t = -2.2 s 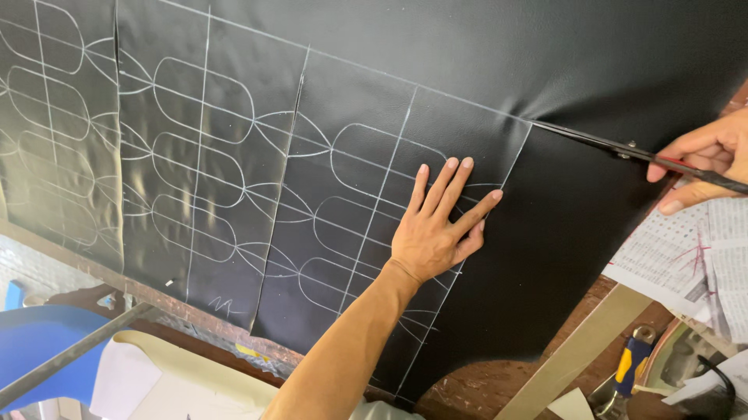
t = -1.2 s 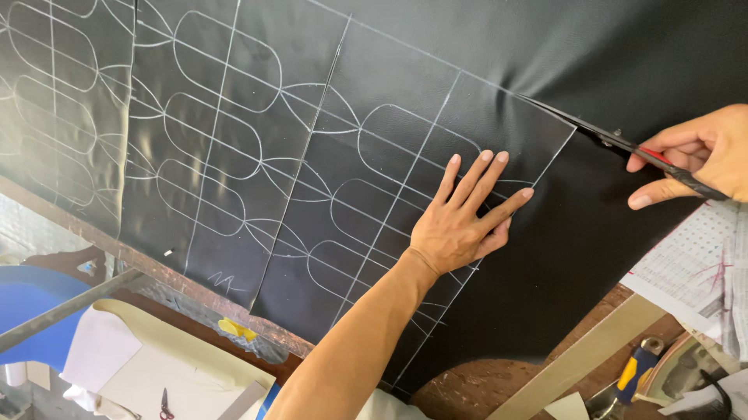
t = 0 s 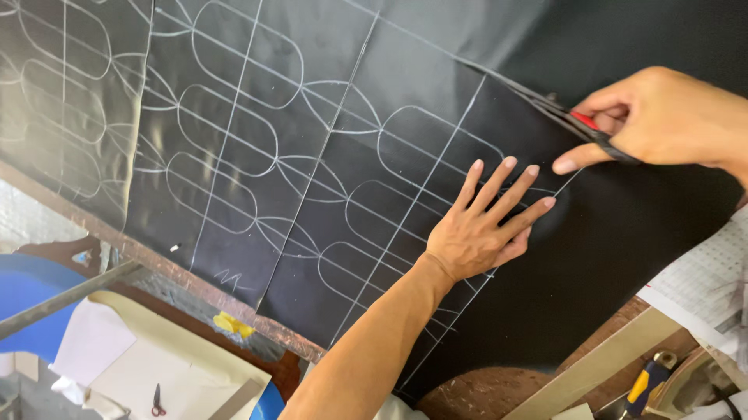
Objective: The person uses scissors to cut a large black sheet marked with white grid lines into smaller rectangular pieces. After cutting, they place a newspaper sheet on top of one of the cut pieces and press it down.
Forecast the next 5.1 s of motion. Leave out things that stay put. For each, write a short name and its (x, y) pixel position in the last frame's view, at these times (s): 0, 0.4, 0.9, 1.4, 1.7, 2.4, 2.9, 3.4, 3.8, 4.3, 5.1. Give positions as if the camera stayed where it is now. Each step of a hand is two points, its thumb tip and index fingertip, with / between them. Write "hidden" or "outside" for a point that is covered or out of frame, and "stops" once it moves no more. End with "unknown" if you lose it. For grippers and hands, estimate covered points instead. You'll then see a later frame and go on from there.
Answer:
red and black scissors: (549, 106) (527, 92) (481, 68) (452, 57) (448, 58) (462, 56) (466, 54) (441, 43) (412, 30) (375, 11) outside
left hand: (527, 230)/(554, 197) (525, 229)/(551, 196) (525, 230)/(549, 196) (521, 232)/(542, 198) (509, 232)/(523, 204) (335, 130)/(339, 70) (332, 124)/(338, 66) stops
right hand: (572, 170)/(588, 138) (539, 153)/(556, 120) (501, 131)/(516, 95) (470, 119)/(488, 94) (463, 120)/(477, 95) (467, 111)/(487, 85) (477, 116)/(490, 84) (450, 108)/(468, 78) (417, 91)/(438, 65) (383, 71)/(404, 47) (282, 20)/(314, 0)

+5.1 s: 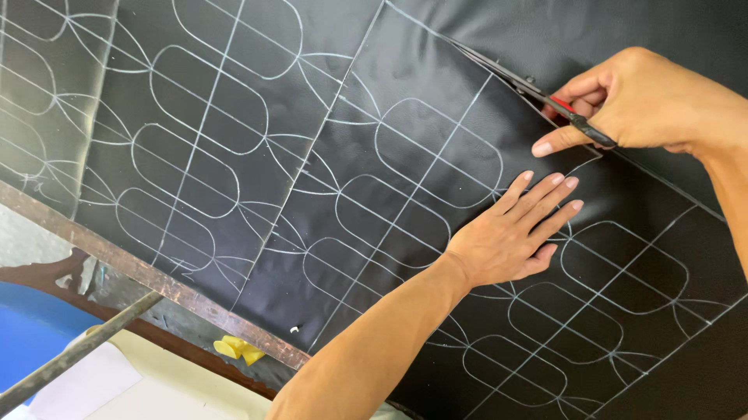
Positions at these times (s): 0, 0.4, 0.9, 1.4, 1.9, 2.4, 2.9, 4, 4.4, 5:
red and black scissors: (526, 87) (493, 65) (477, 53) (475, 47) (590, 129) outside outside (405, 174) (450, 72) (463, 45)
black patterned panel marked 2L: (565, 322) (565, 322) (565, 322) (565, 322) (565, 322) (587, 344) (467, 339) (463, 277) stops
left hand: (552, 248)/(577, 198) (551, 247)/(577, 199) (549, 247)/(574, 198) (548, 247)/(572, 199) (546, 253)/(581, 218) (574, 363)/(584, 336) (408, 363)/(427, 335) (289, 51)/outside (320, 28)/outside (334, 37)/outside
right hand: (538, 152)/(559, 128) (504, 132)/(524, 111) (492, 120)/(509, 96) (493, 116)/(498, 87) (562, 232)/(572, 196) outside outside (369, 236)/(390, 218) (447, 134)/(459, 123) (475, 105)/(488, 84)

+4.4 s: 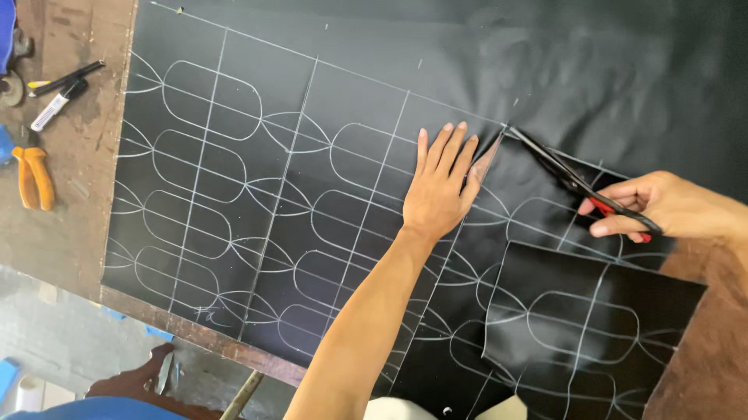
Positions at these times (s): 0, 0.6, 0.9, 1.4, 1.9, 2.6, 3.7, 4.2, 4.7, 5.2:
red and black scissors: (573, 178) (567, 151) (566, 148) (563, 146) (564, 146) (548, 140) (487, 117) (448, 103) (412, 91) (389, 82)
left hand: (474, 171)/(470, 138) (483, 173)/(492, 140) (482, 174)/(491, 142) (481, 175)/(489, 142) (481, 175)/(489, 143) (480, 175)/(489, 143) (479, 176)/(485, 144) (478, 176)/(483, 144) (478, 176)/(482, 144) (474, 176)/(476, 141)
right hand: (588, 229)/(586, 214) (595, 198)/(594, 175) (595, 197)/(594, 171) (592, 197)/(591, 170) (592, 196)/(591, 171) (573, 191)/(576, 165) (509, 165)/(516, 140) (473, 149)/(482, 128) (436, 136)/(449, 117) (413, 126)/(423, 106)

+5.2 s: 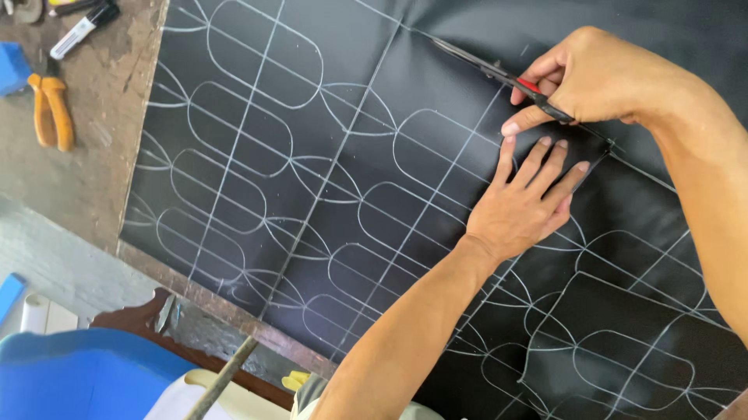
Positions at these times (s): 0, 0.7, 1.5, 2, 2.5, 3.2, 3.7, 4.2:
red and black scissors: (494, 71) (457, 49) (441, 38) (409, 21) outside outside outside outside
left hand: (567, 199)/(582, 160) (526, 183)/(538, 156) (382, 124)/(377, 68) (382, 124)/(375, 68) (380, 124)/(374, 68) (380, 123)/(373, 68) (374, 120)/(367, 66) (370, 118)/(366, 66)
right hand: (514, 132)/(527, 107) (481, 124)/(501, 102) (473, 113)/(491, 89) (443, 98)/(465, 73) (400, 73)/(422, 48) (351, 44)/(373, 24) (317, 24)/(338, 3) (291, 9)/outside

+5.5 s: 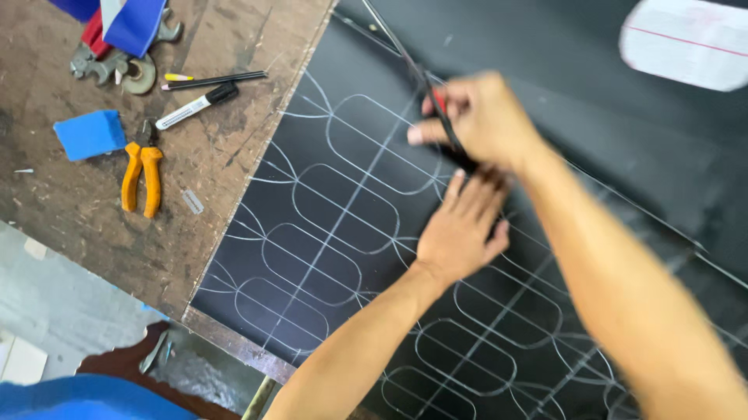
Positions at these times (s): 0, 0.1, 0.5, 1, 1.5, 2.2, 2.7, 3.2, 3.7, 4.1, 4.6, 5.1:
red and black scissors: (421, 77) (461, 121) outside outside outside outside outside outside outside outside outside outside
black patterned panel marked 2L: (678, 419) (678, 419) (678, 419) (678, 419) (678, 419) outside outside outside (616, 394) outside outside outside
black patterned panel marked M: (719, 321) (719, 321) (719, 321) (719, 321) (625, 418) (557, 360) (495, 325) stops
black patterned panel with four ovals: (482, 338) (482, 338) (495, 309) (469, 306) (419, 210) stops
left hand: (503, 227)/(501, 186) (502, 230)/(492, 192) (511, 230)/(530, 199) (511, 324)/(516, 302) outside/(597, 404) (543, 406)/(538, 381) outside outside outside outside outside outside
right hand: (415, 141)/(434, 119) (461, 205)/(472, 185) outside outside outside outside outside unknown

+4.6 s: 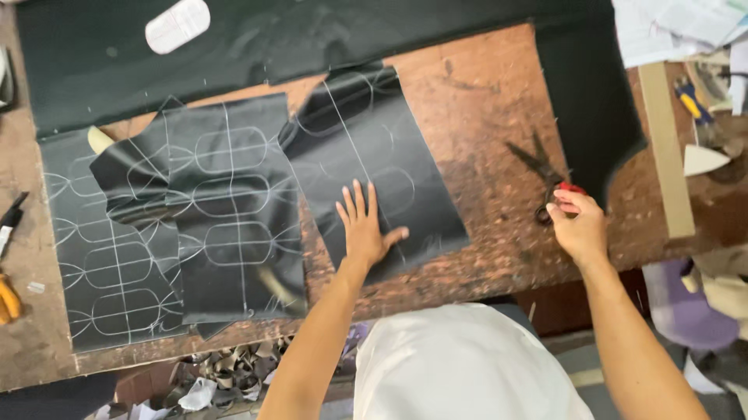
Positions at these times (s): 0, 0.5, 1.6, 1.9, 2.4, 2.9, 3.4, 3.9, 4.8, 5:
red and black scissors: (549, 176) (560, 168) (599, 181) stops
black patterned panel marked 2L: (368, 175) (413, 187) (394, 179) (402, 172) (398, 165) (429, 174) (344, 184) (344, 184) (419, 183) (419, 189)
newspaper sheet with red lines: (695, 19) (695, 19) outside outside outside outside (503, 172) (426, 178) (404, 198) (405, 198)
left hand: (409, 233)/(367, 184) (424, 266)/(417, 197) (452, 226)/(410, 198) (446, 229)/(408, 191) (443, 194)/(409, 154) (472, 217)/(447, 164) (410, 190)/(395, 167) (375, 218)/(365, 213) (354, 201)/(326, 177) (451, 223)/(447, 170)
right hand: (546, 206)/(554, 192) (558, 178)/(573, 146) (732, 25)/(739, 11) outside outside outside (574, 98)/(563, 90) (470, 180)/(466, 155) (507, 234)/(516, 207) (507, 237)/(521, 207)

